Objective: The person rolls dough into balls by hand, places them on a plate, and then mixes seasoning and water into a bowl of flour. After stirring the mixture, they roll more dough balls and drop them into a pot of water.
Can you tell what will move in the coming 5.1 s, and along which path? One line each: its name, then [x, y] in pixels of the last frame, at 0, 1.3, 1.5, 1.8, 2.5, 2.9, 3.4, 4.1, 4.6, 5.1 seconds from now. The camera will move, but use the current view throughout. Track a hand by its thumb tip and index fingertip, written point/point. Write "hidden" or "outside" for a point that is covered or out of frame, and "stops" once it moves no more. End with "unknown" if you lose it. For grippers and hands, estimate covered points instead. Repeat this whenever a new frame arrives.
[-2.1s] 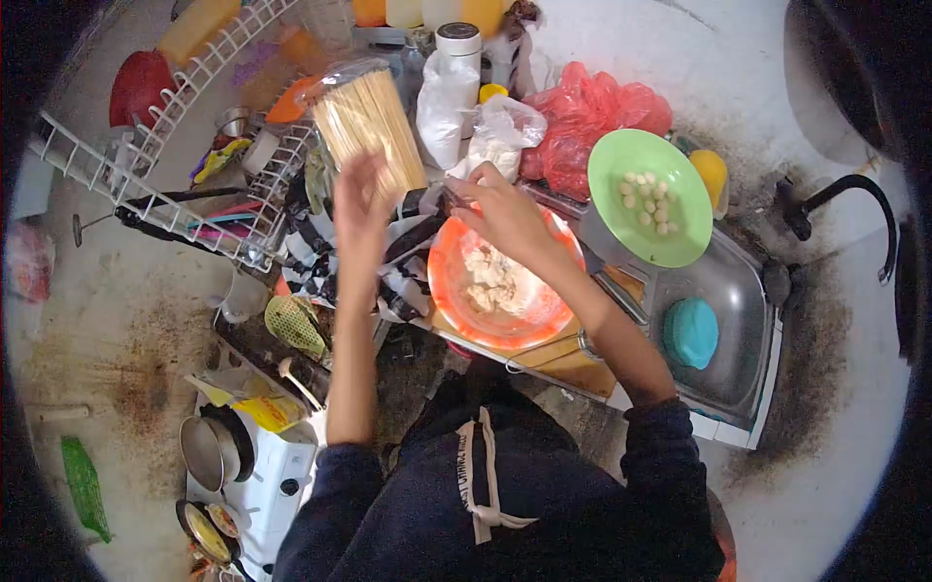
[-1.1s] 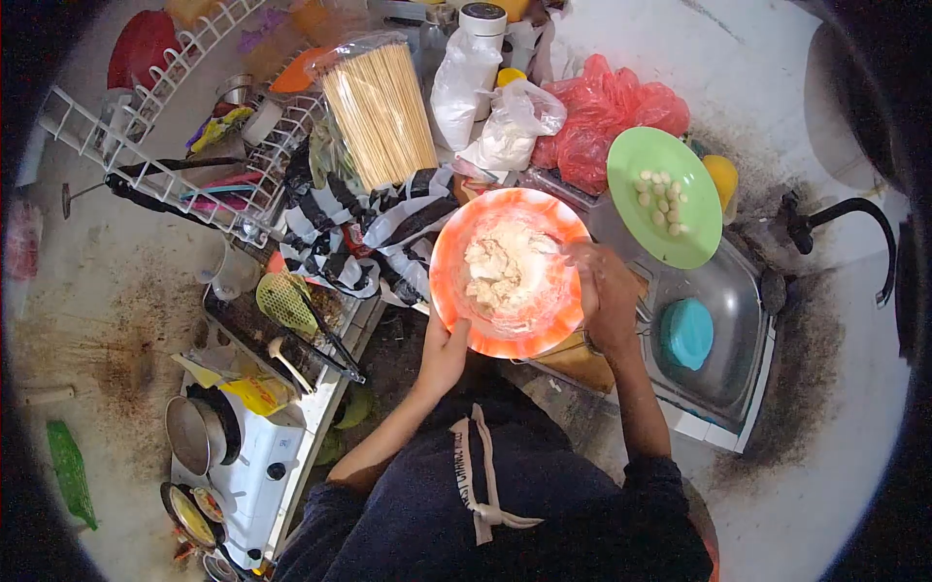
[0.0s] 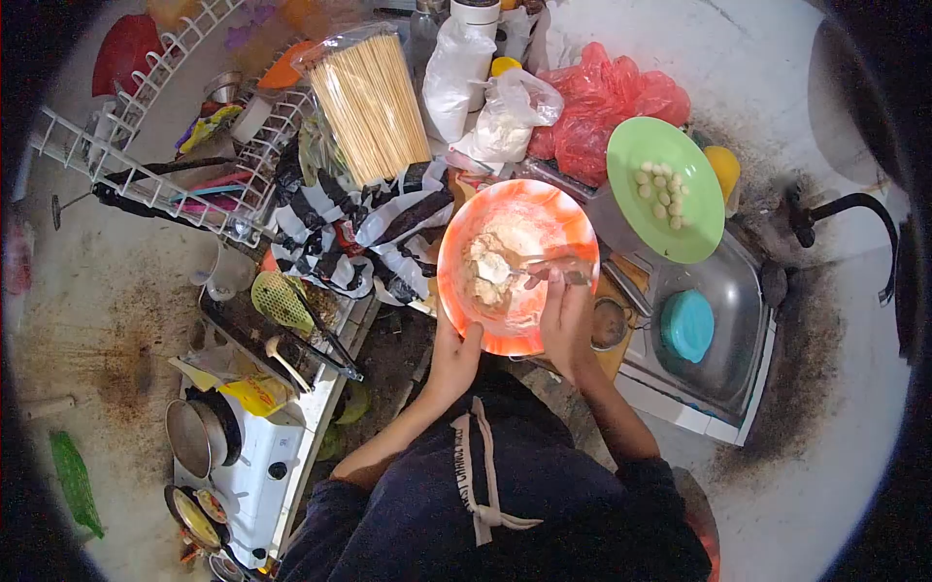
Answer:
orange and white bowl: [518, 268] [559, 279] [594, 305] [618, 317] [628, 325] [630, 330] [633, 340] [606, 328] [585, 306] [553, 288]
metal spoon: [530, 271] [723, 321] [734, 360] [705, 351] [705, 370] [651, 368] [663, 353] [749, 386] [697, 365] [720, 373]
left hand: [475, 324]/[454, 277] [500, 326]/[485, 274] [529, 342]/[523, 290] [556, 348]/[555, 298] [572, 356]/[573, 301] [576, 369]/[576, 313] [576, 382]/[585, 315] [547, 368]/[541, 305] [528, 349]/[515, 290] [502, 335]/[491, 287]
right hand: [550, 272]/[542, 265] [769, 356]/[763, 344] [746, 375]/[749, 364] [698, 381]/[701, 368] [738, 400]/[731, 386] [633, 380]/[642, 365] [706, 355]/[697, 346] [769, 425]/[770, 409] [703, 386]/[697, 377] [746, 406]/[734, 391]

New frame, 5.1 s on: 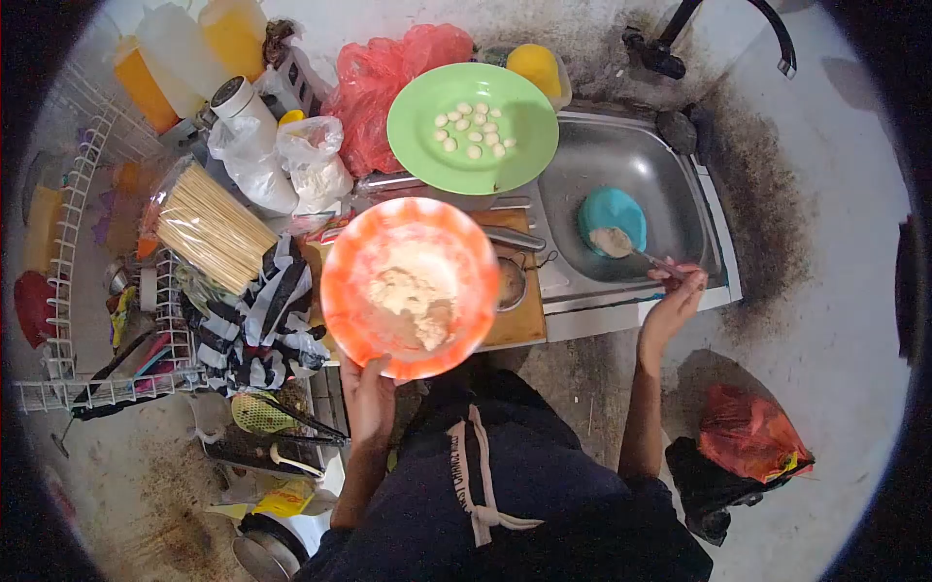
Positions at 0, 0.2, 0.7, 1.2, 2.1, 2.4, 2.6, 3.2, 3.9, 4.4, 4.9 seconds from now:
orange and white bowl: [409, 288] [385, 280] stops
metal spoon: [645, 258] [637, 256] [624, 285] [641, 308] [668, 286] [686, 273] [658, 266] [606, 287] [383, 242] [390, 241] [395, 244]
left hand: [385, 357]/[359, 320] [368, 342]/[338, 317] [556, 306]/[526, 243] [570, 288]/[566, 278] [538, 310]/[538, 300] [457, 397]/[459, 391] [435, 375]/[434, 370] [406, 329]/[403, 319] [380, 413]/[356, 380] [408, 354]/[352, 334] [406, 356]/[355, 343]
right hand: [695, 274]/[674, 266] [712, 267]/[686, 262] [725, 284]/[695, 281] [703, 339]/[676, 325] [730, 364]/[704, 339] [765, 352]/[741, 321] [746, 341]/[723, 314] [711, 348]/[680, 324] [421, 237]/[411, 233] [422, 241]/[418, 236] [409, 249]/[388, 241]

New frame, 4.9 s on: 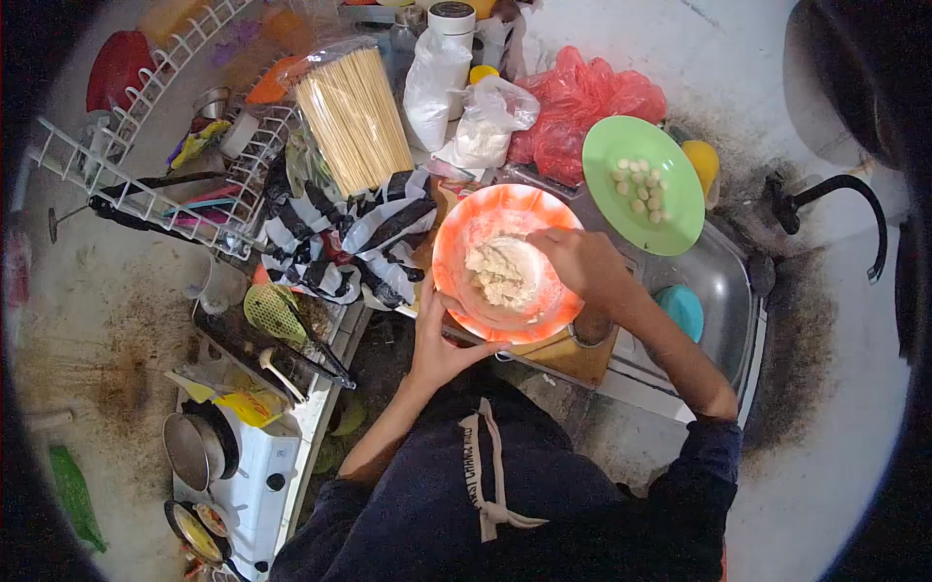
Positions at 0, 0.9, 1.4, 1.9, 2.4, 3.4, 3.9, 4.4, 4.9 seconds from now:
lump of dough: [497, 274] [499, 285] [493, 291] [496, 290] [524, 298] [494, 285] [507, 297] [518, 302] [497, 292]
right hand: [553, 253]/[538, 236] [527, 269]/[509, 247] [502, 304]/[489, 290] [507, 308]/[487, 292] [531, 290]/[533, 283] [500, 313]/[489, 294] [512, 301]/[504, 289] [512, 294]/[516, 289] [517, 315]/[512, 299]

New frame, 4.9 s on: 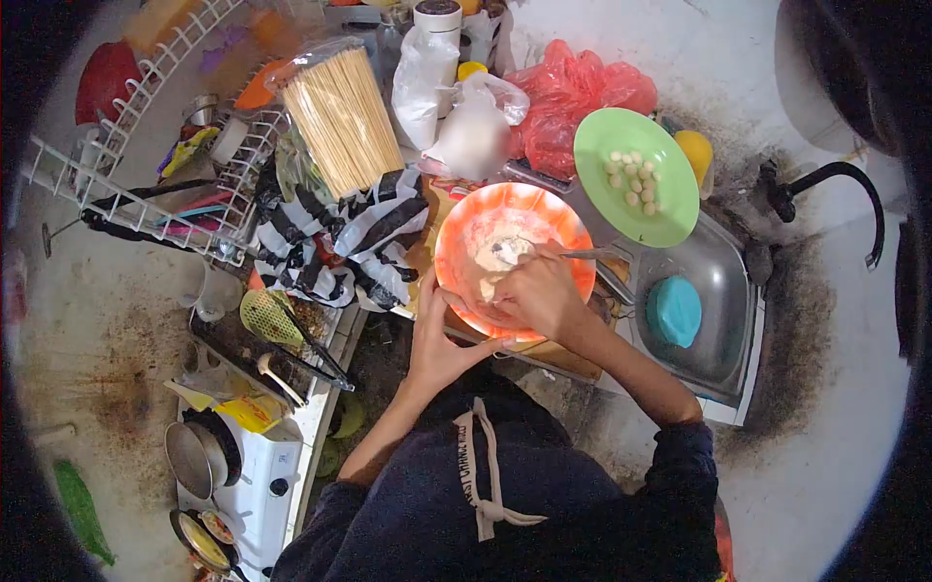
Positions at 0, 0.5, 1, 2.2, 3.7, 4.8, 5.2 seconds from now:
metal spoon: [553, 253] [553, 253] [553, 253] [553, 253] [554, 257] [523, 99] [500, 103]
lump of dough: [492, 290] [498, 286] [506, 296] [516, 296] [523, 288] stops
left hand: [504, 338]/[466, 304] [507, 341]/[467, 303] [508, 340]/[468, 304] [508, 339]/[468, 303] [501, 107]/[481, 78] [485, 128]/[502, 86] [490, 112]/[502, 70]
right hand: [513, 312]/[507, 296] [504, 297]/[510, 281] [521, 295]/[511, 285] [522, 298]/[523, 283] [567, 258]/[570, 253] [548, 101]/[543, 99] [523, 100]/[522, 98]

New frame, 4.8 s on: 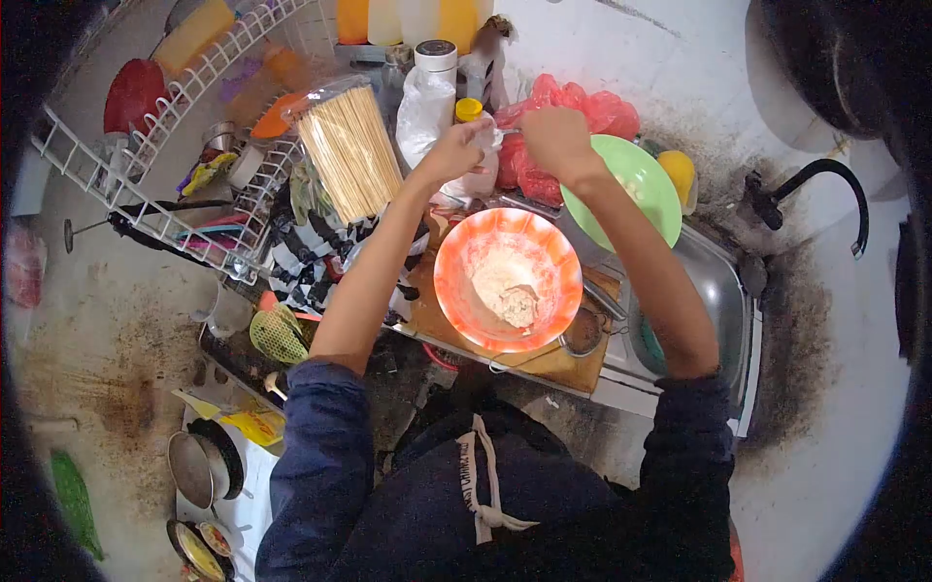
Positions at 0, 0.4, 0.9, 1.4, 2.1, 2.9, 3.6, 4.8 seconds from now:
metal spoon: [510, 131] [491, 136] [500, 152] [513, 145] [512, 133] [565, 190] [556, 294] hidden
left hand: [478, 159]/[493, 120] [482, 144]/[492, 105] [477, 195]/[467, 161] [492, 180]/[473, 144] [476, 145]/[481, 120] [483, 138]/[480, 112] [415, 196]/[404, 161] [442, 165]/[417, 142]
right hand: [532, 131]/[529, 131] [512, 132]/[512, 130] [501, 149]/[510, 143] [512, 145]/[529, 145] [526, 131]/[532, 134] [590, 194]/[591, 196] [584, 316]/[581, 294] [438, 115]/[448, 117]

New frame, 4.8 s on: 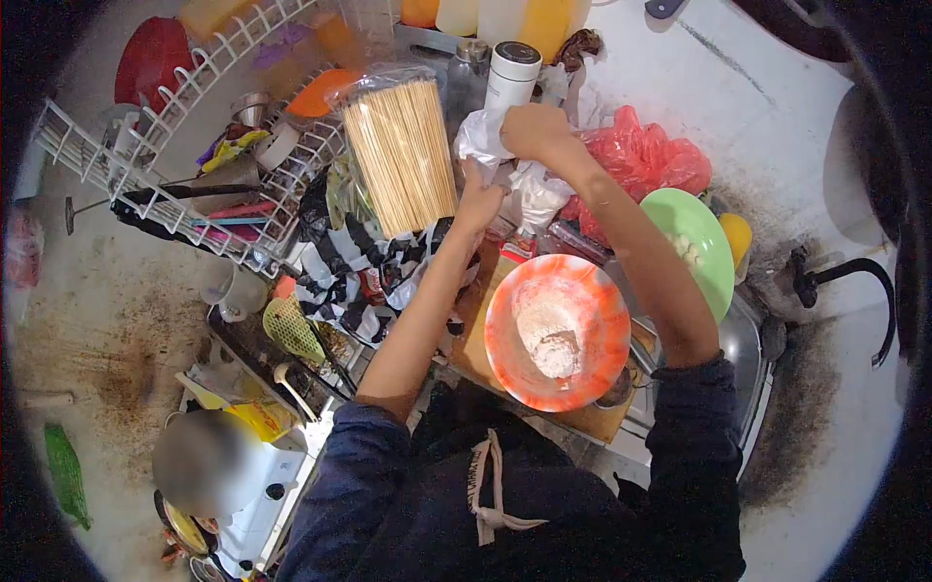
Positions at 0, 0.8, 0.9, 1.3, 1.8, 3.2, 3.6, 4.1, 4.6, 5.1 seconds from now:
orange and white bowl: [556, 332] [556, 332] [556, 332] [556, 332] [556, 332] [556, 334] [543, 347] [353, 503] [294, 580] [285, 570]
metal spoon: hidden [544, 115] [547, 113] [543, 111] [578, 116] [602, 344] [599, 367] [317, 479] stops
tall white bag of starch: [479, 144] [501, 136] [502, 134] [496, 141] stops
small cream ladle: [294, 390] [294, 390] [294, 390] [294, 390] [294, 390] [294, 390] [294, 390] [294, 390] [294, 390] [267, 374]
left hand: [505, 188]/[477, 153] [510, 166]/[478, 131] [518, 168]/[498, 130] [531, 151]/[508, 104] [531, 160]/[503, 110] [516, 373]/[508, 343] [502, 403]/[486, 364] [368, 551]/[358, 526] outside outside
right hand: [510, 132]/[519, 135] [548, 108]/[554, 110] [557, 106]/[563, 109] [555, 114]/[555, 111] [600, 120]/[608, 137] [620, 358]/[629, 350] [626, 387]/[634, 362] [536, 445]/[523, 425] [305, 429]/[299, 412] [289, 408]/[293, 392]

